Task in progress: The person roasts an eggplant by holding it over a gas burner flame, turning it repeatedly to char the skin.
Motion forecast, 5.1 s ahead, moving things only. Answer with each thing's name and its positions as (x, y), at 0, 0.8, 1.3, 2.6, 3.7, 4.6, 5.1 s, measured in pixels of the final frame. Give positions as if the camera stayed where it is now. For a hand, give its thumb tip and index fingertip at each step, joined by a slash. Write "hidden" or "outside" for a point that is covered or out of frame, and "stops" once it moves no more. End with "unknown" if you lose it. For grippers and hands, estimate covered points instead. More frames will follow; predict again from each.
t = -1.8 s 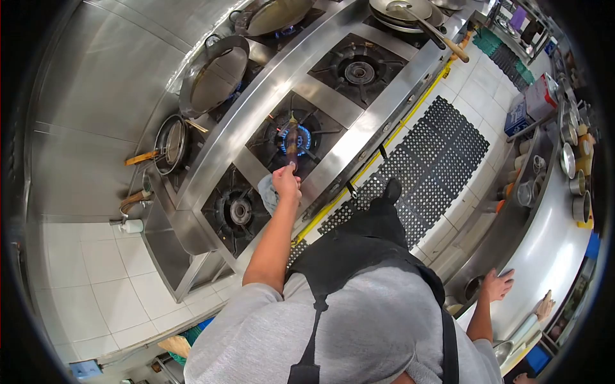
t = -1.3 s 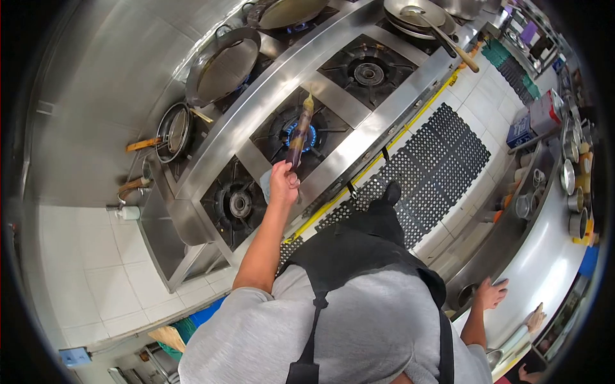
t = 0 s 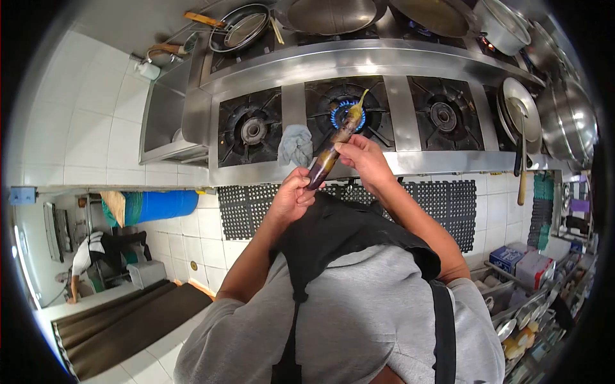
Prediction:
long purple eggplant: (335, 147) (334, 156) (336, 154) (342, 131) (353, 125) (353, 134) (356, 133)
left hand: (306, 180)/(308, 174) (297, 175)/(299, 169) (297, 149)/(301, 146) (297, 125)/(300, 127) (277, 219)/(278, 219) (274, 225)/(275, 224) (276, 229)/(277, 229)
right hand: (339, 146)/(338, 146) (399, 119)/(391, 115) (386, 162)/(386, 161) (377, 153)/(380, 153) (383, 134)/(384, 135) (385, 146)/(387, 145) (386, 144)/(389, 147)

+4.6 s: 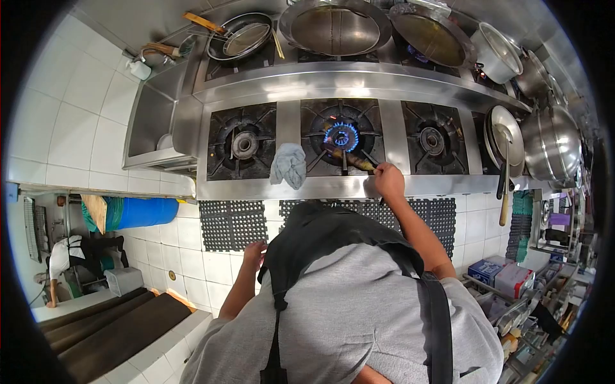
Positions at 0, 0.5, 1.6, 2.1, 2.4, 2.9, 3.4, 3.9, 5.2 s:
long purple eggplant: (349, 157) (350, 156) (349, 150) (337, 138) (336, 139) (339, 129) (349, 141) (353, 146) (357, 155)
right hand: (379, 170)/(380, 170) (379, 168)/(381, 170) (375, 145)/(378, 148) (352, 122)/(358, 125) (346, 123)/(351, 126) (358, 123)/(361, 127) (369, 150)/(367, 153) (373, 158)/(369, 161) (376, 168)/(375, 172)

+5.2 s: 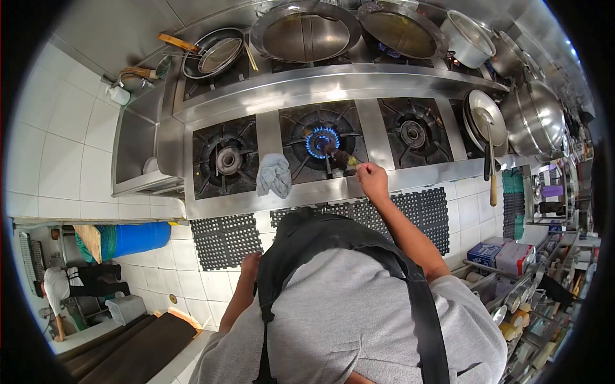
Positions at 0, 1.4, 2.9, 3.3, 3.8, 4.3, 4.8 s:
right hand: (359, 167)/(359, 171) (363, 169)/(365, 168) (360, 158)/(365, 164) (360, 150)/(365, 156) (359, 147)/(364, 153) (362, 152)/(361, 150) (363, 162)/(365, 164)

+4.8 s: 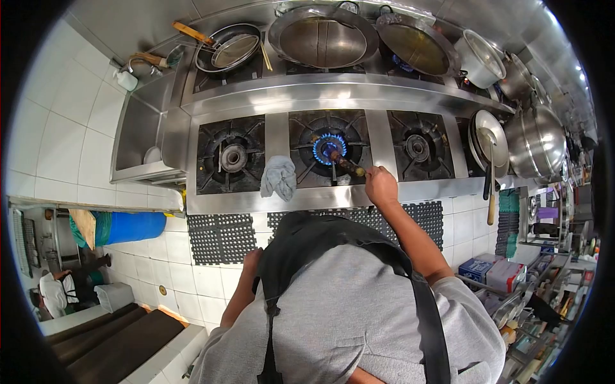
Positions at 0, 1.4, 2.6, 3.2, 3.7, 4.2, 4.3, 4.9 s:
right hand: (371, 173)/(372, 175) (368, 180)/(370, 182) (369, 182)/(370, 186) (369, 191)/(371, 190) (372, 188)/(373, 189) stops

